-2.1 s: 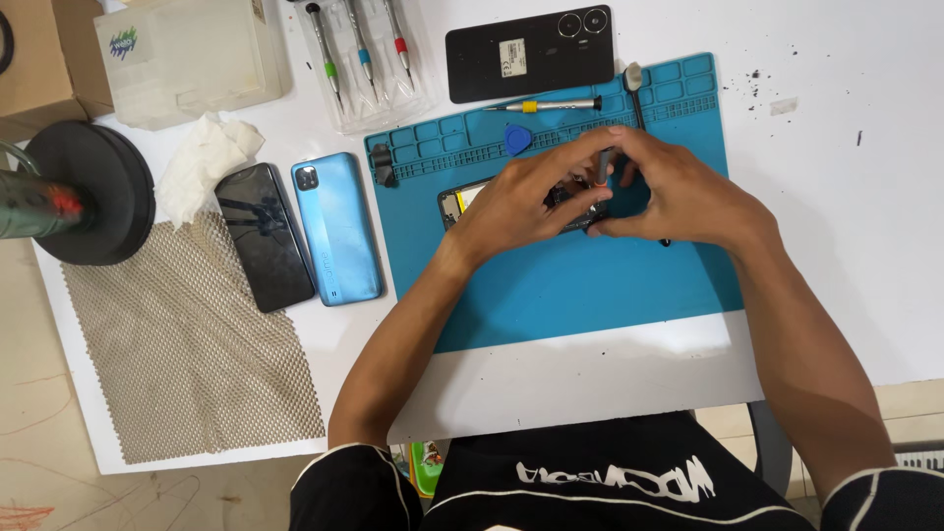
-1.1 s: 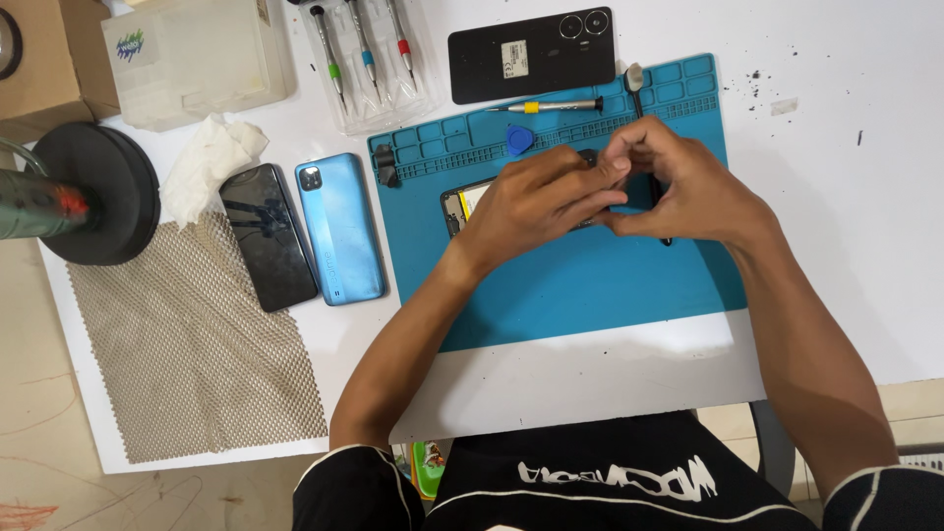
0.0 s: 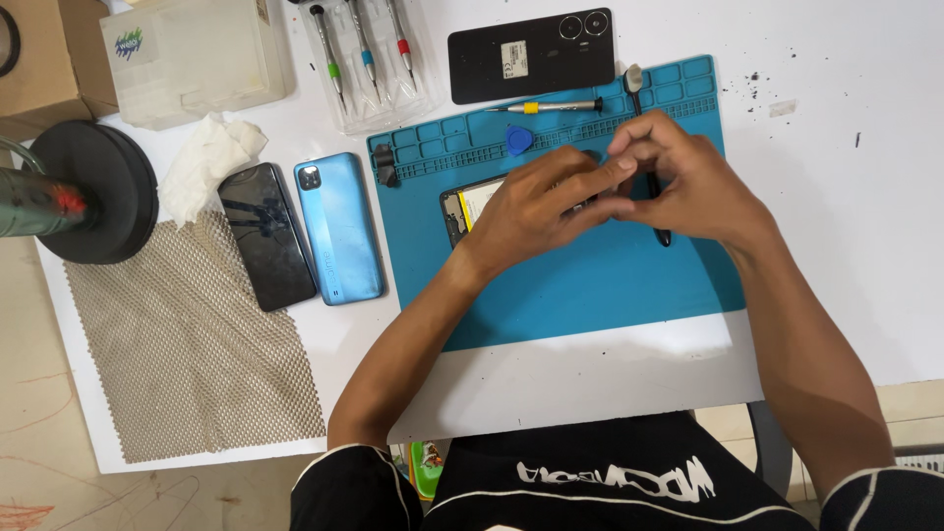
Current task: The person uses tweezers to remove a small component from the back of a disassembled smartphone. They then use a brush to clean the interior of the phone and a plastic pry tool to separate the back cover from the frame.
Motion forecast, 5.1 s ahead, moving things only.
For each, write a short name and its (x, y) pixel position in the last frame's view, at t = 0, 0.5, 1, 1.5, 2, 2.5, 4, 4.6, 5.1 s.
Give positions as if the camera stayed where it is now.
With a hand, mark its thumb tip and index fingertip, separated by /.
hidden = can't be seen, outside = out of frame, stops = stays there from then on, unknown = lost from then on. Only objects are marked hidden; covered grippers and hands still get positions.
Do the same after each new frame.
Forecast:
gray screwdriver with orange band: hidden hidden (612, 178) (622, 192) hidden hidden hidden (602, 184) (602, 197)
left hand: (626, 216)/(635, 164) (620, 205)/(640, 157) (615, 215)/(628, 151) (614, 224)/(640, 172) (615, 220)/(624, 199) (620, 228)/(650, 197) (632, 222)/(642, 169) (605, 219)/(622, 165) (593, 225)/(621, 186)
right hand: (608, 210)/(615, 154) (616, 222)/(613, 160) (611, 219)/(608, 167) (619, 221)/(616, 178) (621, 223)/(628, 176) (620, 235)/(616, 182) (616, 223)/(630, 171) (596, 216)/(608, 178) (592, 226)/(612, 184)

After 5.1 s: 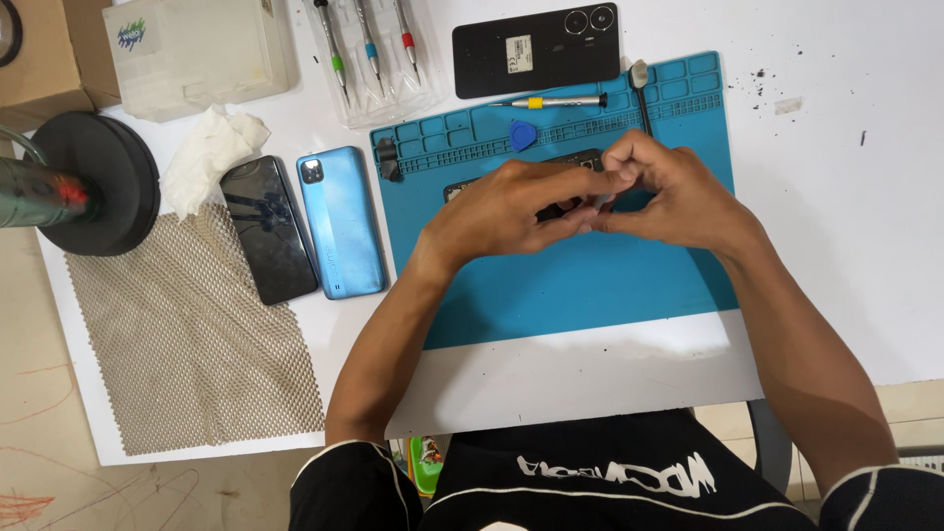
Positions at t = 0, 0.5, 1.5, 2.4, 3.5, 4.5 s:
left hand: (595, 223)/(623, 184) (613, 225)/(626, 188) (611, 214)/(614, 180) (596, 210)/(619, 166) (593, 211)/(587, 187) (596, 219)/(599, 196)
right hand: (592, 224)/(613, 182) (595, 236)/(613, 179) (597, 236)/(617, 181) (588, 218)/(596, 178) (578, 230)/(596, 184) (588, 231)/(587, 177)

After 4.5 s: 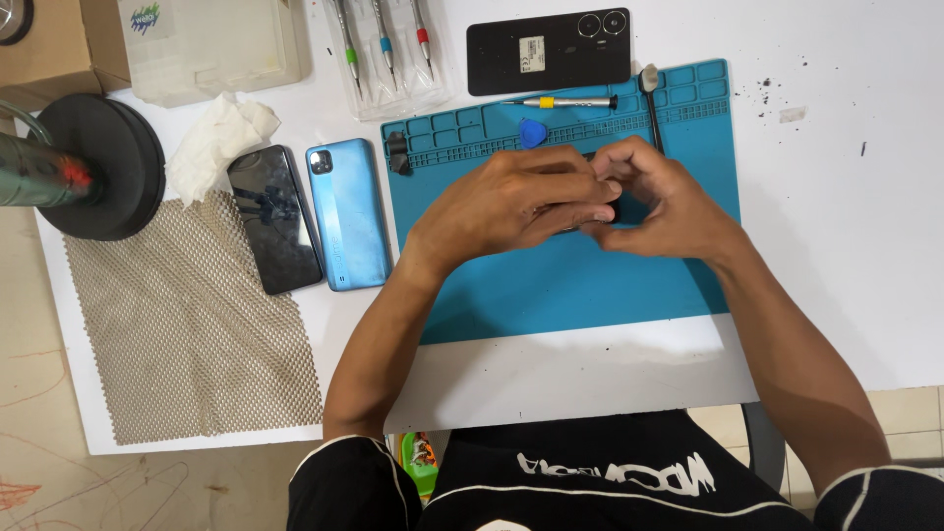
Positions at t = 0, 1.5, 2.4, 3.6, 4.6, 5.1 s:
opened smartphone with exposed battery: (537, 199) (538, 199) (535, 203) (534, 202) (533, 229) (534, 234)
gray screwdriver with orange band: hidden (598, 192) (582, 148) (586, 159) (593, 167) (558, 120)
left hand: (606, 221)/(609, 199) (604, 235)/(632, 175) (583, 181)/(604, 108) (583, 200)/(603, 137) (597, 210)/(615, 136) (580, 156)/(561, 63)
right hand: (594, 234)/(595, 180) (597, 223)/(605, 174) (597, 213)/(603, 158) (588, 184)/(614, 142) (590, 188)/(613, 150) (581, 241)/(607, 148)

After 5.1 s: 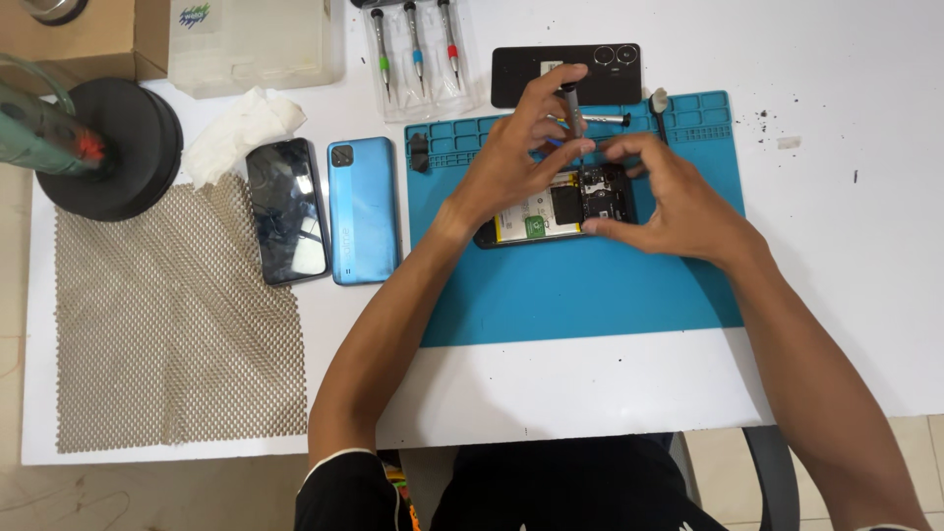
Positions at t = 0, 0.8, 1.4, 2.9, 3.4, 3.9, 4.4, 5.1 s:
opened smartphone with exposed battery: (553, 208) (550, 205) (548, 205) (549, 191) (565, 189) (597, 95) (551, 190) (540, 208)
gray screwdriver with orange band: (574, 118) (594, 137) (597, 113) (599, 105) (464, 57) (509, 116) (552, 108) (527, 57)
left hand: (590, 153)/(579, 67) (591, 172)/(610, 106) (589, 149)/(601, 85) (609, 148)/(622, 60) (488, 88)/(484, 32) (564, 117)/(538, 126) (556, 154)/(535, 148) (527, 79)/(526, 99)
right hand: (590, 237)/(610, 155) (585, 251)/(608, 148) (588, 145)/(618, 93) (597, 238)/(620, 119) (614, 247)/(619, 154) (588, 184)/(652, 109) (655, 124)/(647, 91) (597, 246)/(599, 131)

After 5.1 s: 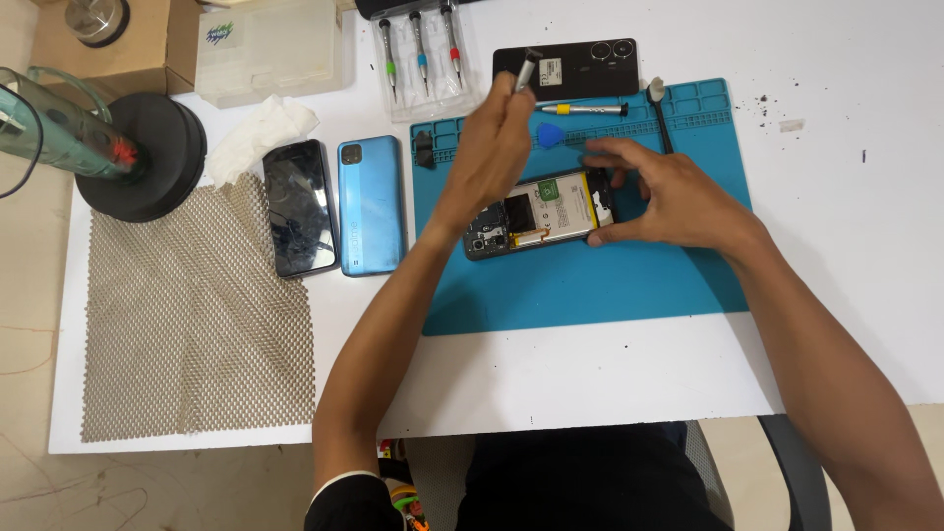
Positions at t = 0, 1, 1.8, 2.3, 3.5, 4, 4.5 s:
gray screwdriver with orange band: (524, 80) (586, 121) (594, 139) (590, 134) (595, 135) (588, 133) (592, 142)
left hand: (524, 99)/(524, 118) (600, 149)/(594, 83) (610, 167)/(610, 105) (595, 162)/(601, 91) (599, 168)/(610, 101) (602, 158)/(596, 96) (606, 161)/(609, 101)
right hand: (594, 251)/(592, 145) (593, 254)/(600, 143) (591, 242)/(600, 136) (593, 207)/(604, 136) (597, 165)/(637, 139) (604, 166)/(642, 132) (592, 179)/(624, 143)

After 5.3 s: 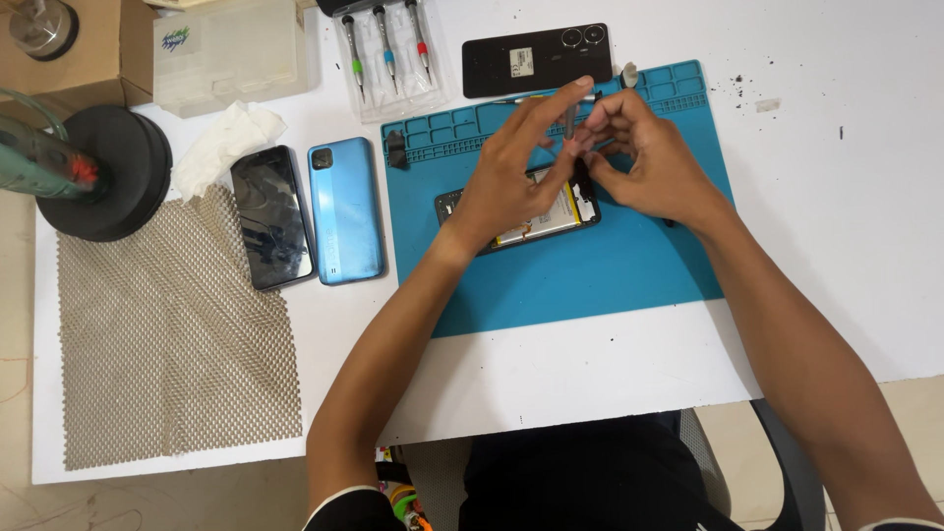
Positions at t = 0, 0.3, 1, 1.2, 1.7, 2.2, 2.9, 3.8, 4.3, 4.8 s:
left hand: (578, 151)/(581, 89) (578, 161)/(571, 90) (576, 162)/(581, 91) (586, 156)/(578, 87) (603, 145)/(604, 80) (579, 146)/(584, 85) (593, 152)/(593, 85) (583, 152)/(587, 86) (574, 147)/(564, 72) (584, 163)/(580, 91)
right hand: (587, 160)/(592, 127) (593, 157)/(595, 122) (592, 166)/(593, 126) (581, 183)/(583, 125) (573, 156)/(603, 112) (582, 146)/(611, 110) (579, 152)/(603, 116) (580, 151)/(607, 118) (584, 147)/(611, 122) (589, 161)/(600, 131)

